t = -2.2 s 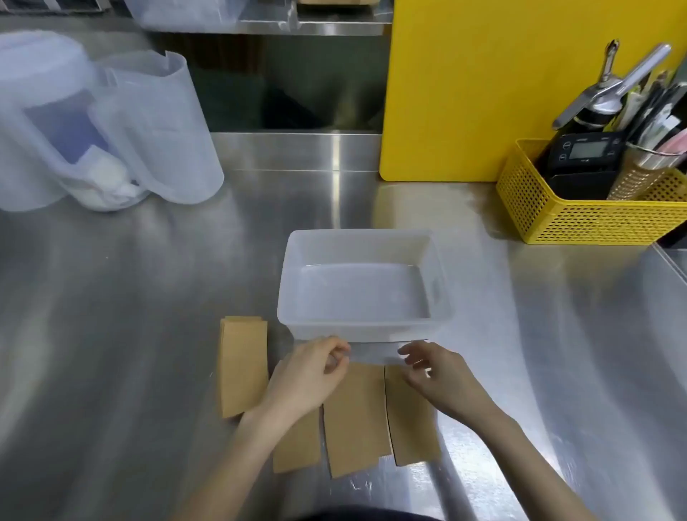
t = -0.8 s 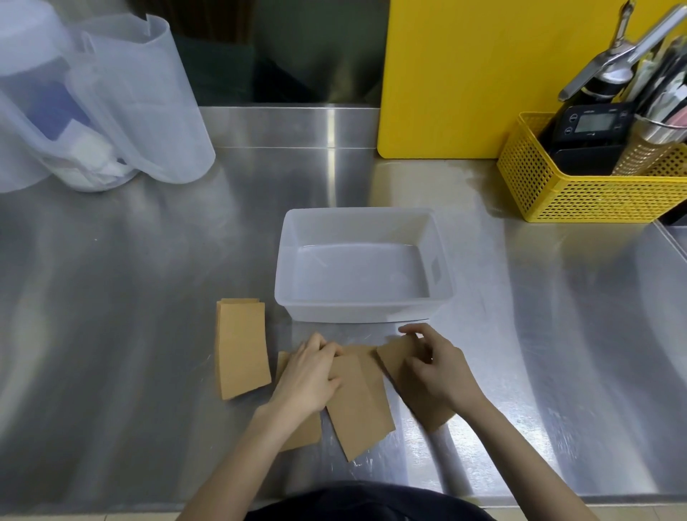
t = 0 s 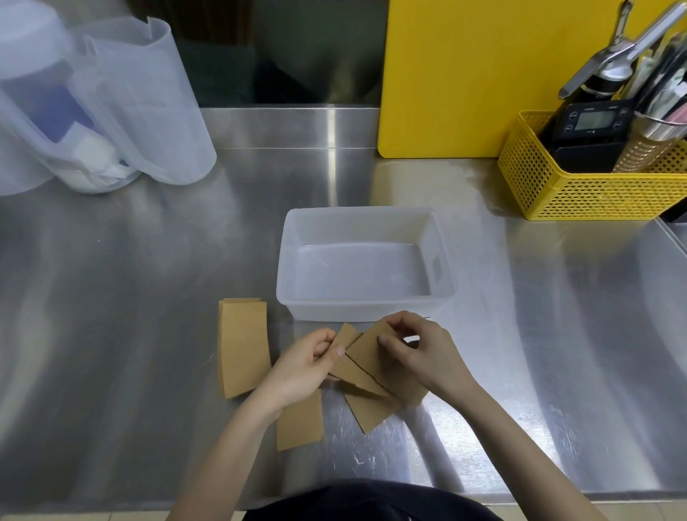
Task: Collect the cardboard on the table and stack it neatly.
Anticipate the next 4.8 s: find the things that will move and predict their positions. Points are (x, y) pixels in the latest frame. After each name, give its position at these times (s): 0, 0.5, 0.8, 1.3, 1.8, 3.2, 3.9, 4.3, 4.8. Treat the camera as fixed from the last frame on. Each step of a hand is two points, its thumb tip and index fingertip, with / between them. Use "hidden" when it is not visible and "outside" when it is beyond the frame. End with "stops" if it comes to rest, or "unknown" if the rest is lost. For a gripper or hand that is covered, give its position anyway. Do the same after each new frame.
brown cardboard sleeves: (352, 367) (365, 374) (352, 361) (303, 335) (301, 338) (341, 342) (324, 339) (241, 330) (239, 335)
brown cardboard sleeve: (370, 404) (370, 404) (370, 404) (356, 385) (355, 377) (359, 341) hidden hidden hidden
brown cardboard sleeve: (299, 416) (299, 416) (299, 416) (299, 416) (299, 416) (299, 416) (299, 416) (299, 416) (289, 397)
left hand: (342, 342)/(350, 344) (358, 359)/(362, 343) (337, 350)/(343, 336) (277, 326)/(286, 324) (276, 327)/(284, 322) (308, 327)/(314, 316) (290, 323)/(292, 314) (209, 325)/(214, 314) (206, 333)/(211, 319)
right hand: (382, 331)/(376, 325) (362, 342)/(362, 333) (376, 322)/(367, 322) (349, 386)/(376, 356) (359, 385)/(378, 360) (374, 326)/(380, 301) (372, 309)/(361, 308) (302, 378)/(307, 347) (298, 390)/(313, 345)

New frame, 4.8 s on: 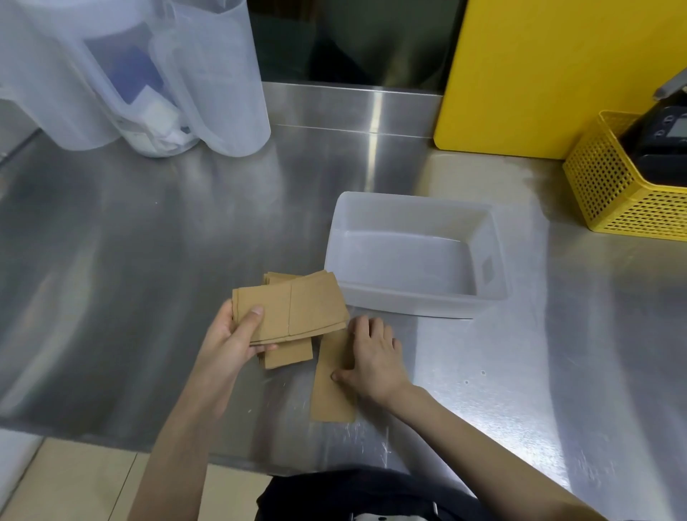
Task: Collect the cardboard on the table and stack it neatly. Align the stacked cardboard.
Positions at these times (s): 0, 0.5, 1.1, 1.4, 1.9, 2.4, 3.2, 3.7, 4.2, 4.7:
brown cardboard sleeves: (290, 308) (295, 300) (342, 317) (353, 322) (370, 321) (407, 349) (401, 358) (344, 318) (295, 310) (290, 315)
brown cardboard sleeve: (334, 376) (390, 351) (371, 315) hidden hidden hidden hidden hidden hidden hidden
left hand: (257, 302)/(263, 290) (263, 294)/(268, 283) (320, 294)/(335, 292) (344, 301)/(348, 297) (354, 312)/(349, 293) (384, 349)/(383, 328) (374, 353)/(371, 346) (319, 299)/(317, 286) (280, 276)/(272, 256) (284, 282)/(277, 258)
right hand: (333, 371)/(352, 329) (392, 324)/(392, 317) (360, 288)/(350, 276) (346, 293)/(337, 278) (406, 310)/(402, 279) (435, 360)/(437, 312) (435, 361)/(423, 344) (375, 329)/(369, 328) (313, 312)/(321, 316) (301, 323)/(317, 326)

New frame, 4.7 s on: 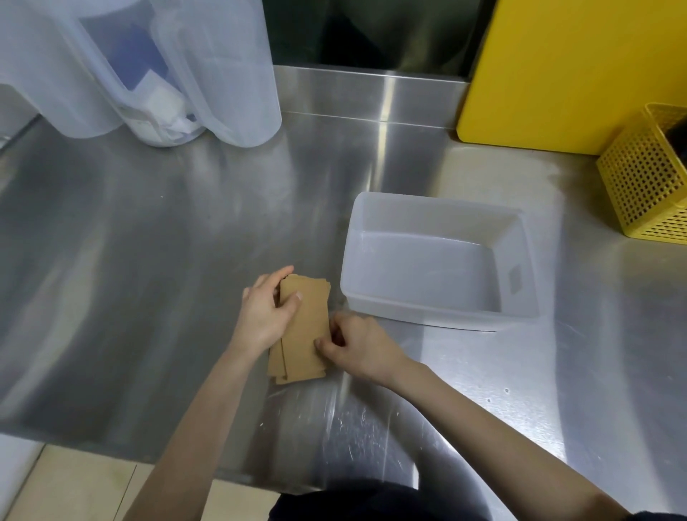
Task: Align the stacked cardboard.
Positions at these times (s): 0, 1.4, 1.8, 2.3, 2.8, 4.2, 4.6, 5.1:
brown cardboard sleeves: (304, 327) (306, 343) (296, 360) (352, 370) (424, 343) (418, 346) (417, 354) (417, 365)
stack of brown cardboard sleeves: (277, 354) (277, 308) (277, 310) hidden hidden hidden hidden hidden
left hand: (297, 291)/(290, 263) (302, 330)/(271, 293) (296, 357)/(280, 316) (354, 397)/(329, 317) (412, 370)/(403, 303) (415, 386)/(402, 322) (425, 398)/(402, 320) (408, 400)/(389, 326)
right hand: (316, 337)/(333, 341) (299, 338)/(307, 319) (293, 357)/(302, 313) (353, 385)/(356, 330) (416, 371)/(439, 309) (407, 388)/(422, 327) (417, 403)/(433, 329) (444, 400)/(427, 323)

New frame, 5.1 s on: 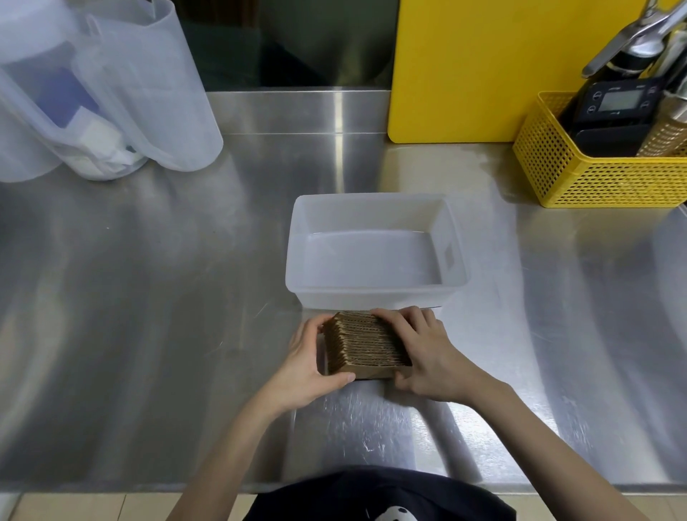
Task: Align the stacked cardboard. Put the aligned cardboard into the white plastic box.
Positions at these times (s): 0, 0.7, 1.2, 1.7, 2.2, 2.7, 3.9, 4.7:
brown cardboard sleeves: (365, 345) (376, 355) (377, 351) (374, 348) (371, 341) (370, 344) (363, 211) (334, 241)
left hand: (359, 377)/(338, 314) (353, 377)/(336, 311) (356, 378)/(336, 309) (359, 370)/(332, 306) (352, 364)/(330, 304) (354, 369)/(332, 308) (343, 223)/(350, 235) (330, 246)/(333, 253)
right hand: (392, 372)/(370, 305) (396, 393)/(412, 309) (400, 379)/(408, 310) (385, 371)/(405, 309) (384, 366)/(394, 317) (388, 373)/(393, 318) (375, 195)/(384, 191) (336, 220)/(342, 231)

